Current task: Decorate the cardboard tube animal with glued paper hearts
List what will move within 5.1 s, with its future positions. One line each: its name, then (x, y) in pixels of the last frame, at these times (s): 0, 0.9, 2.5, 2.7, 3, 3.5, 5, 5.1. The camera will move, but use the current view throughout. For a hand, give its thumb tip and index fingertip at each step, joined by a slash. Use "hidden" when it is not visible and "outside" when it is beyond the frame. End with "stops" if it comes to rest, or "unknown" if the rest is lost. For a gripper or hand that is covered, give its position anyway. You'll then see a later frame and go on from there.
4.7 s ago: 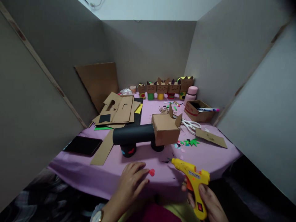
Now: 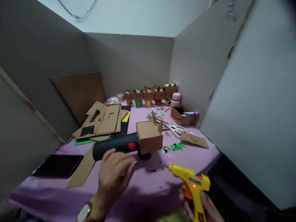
yellow hot glue gun: hidden (212, 175) hidden hidden hidden (161, 188) stops
green paper heart: hidden hidden hidden (164, 170) (142, 176) (143, 177) stops
left hand: (136, 162)/(138, 159) (168, 150)/(167, 147) (172, 161)/(175, 164) (159, 174)/(163, 175) (138, 178)/(141, 177) (140, 178)/(144, 176) (141, 181)/(142, 178) (141, 181)/(142, 178)

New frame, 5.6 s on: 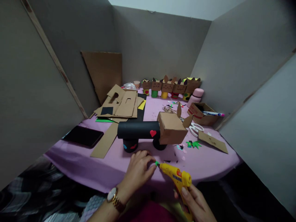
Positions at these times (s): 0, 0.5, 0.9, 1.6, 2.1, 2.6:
right hand: (181, 187)/(174, 194) (181, 187)/(174, 191) (181, 188)/(174, 192) (182, 188)/(175, 188) (182, 188)/(174, 191) (180, 187)/(173, 193)

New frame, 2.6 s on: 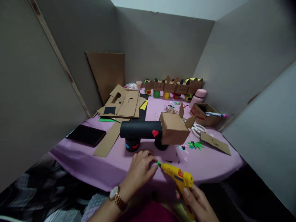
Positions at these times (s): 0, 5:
left hand: (156, 165)/(158, 163) (148, 132)/(151, 124)

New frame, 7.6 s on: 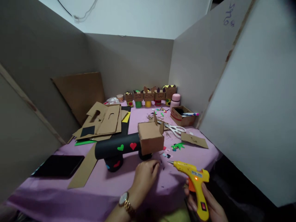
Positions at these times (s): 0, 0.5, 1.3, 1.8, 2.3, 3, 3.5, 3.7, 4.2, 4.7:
yellow hot glue gun: (194, 173) (202, 174) (177, 185) (157, 183) (157, 183) (156, 184) (155, 185) stops
left hand: (157, 165)/(161, 167) (169, 161)/(171, 162) (132, 175)/(135, 172) (135, 178)/(138, 174) (135, 179)/(138, 172) (134, 180)/(139, 177) stops
right hand: (200, 183)/(188, 184) (209, 183)/(195, 182) (183, 195)/(172, 196) (161, 193)/(155, 196) (161, 192)/(155, 193) (159, 193)/(153, 195) (157, 193)/(152, 197) (156, 194)/(153, 197) (155, 195)/(153, 203) (155, 194)/(153, 203)

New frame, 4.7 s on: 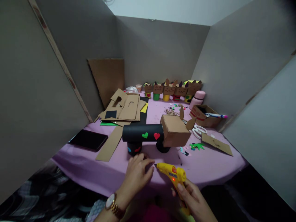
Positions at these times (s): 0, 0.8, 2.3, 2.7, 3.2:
yellow hot glue gun: (173, 174) (173, 175) (173, 173) (180, 171) (185, 170)
left hand: (152, 167)/(155, 163) (153, 169)/(155, 162) (147, 161)/(152, 161) (147, 159)/(150, 164) (153, 165)/(156, 160)
right hand: (177, 183)/(171, 190) (176, 184)/(171, 190) (177, 182)/(171, 189) (185, 180)/(175, 182) (190, 178)/(179, 182)

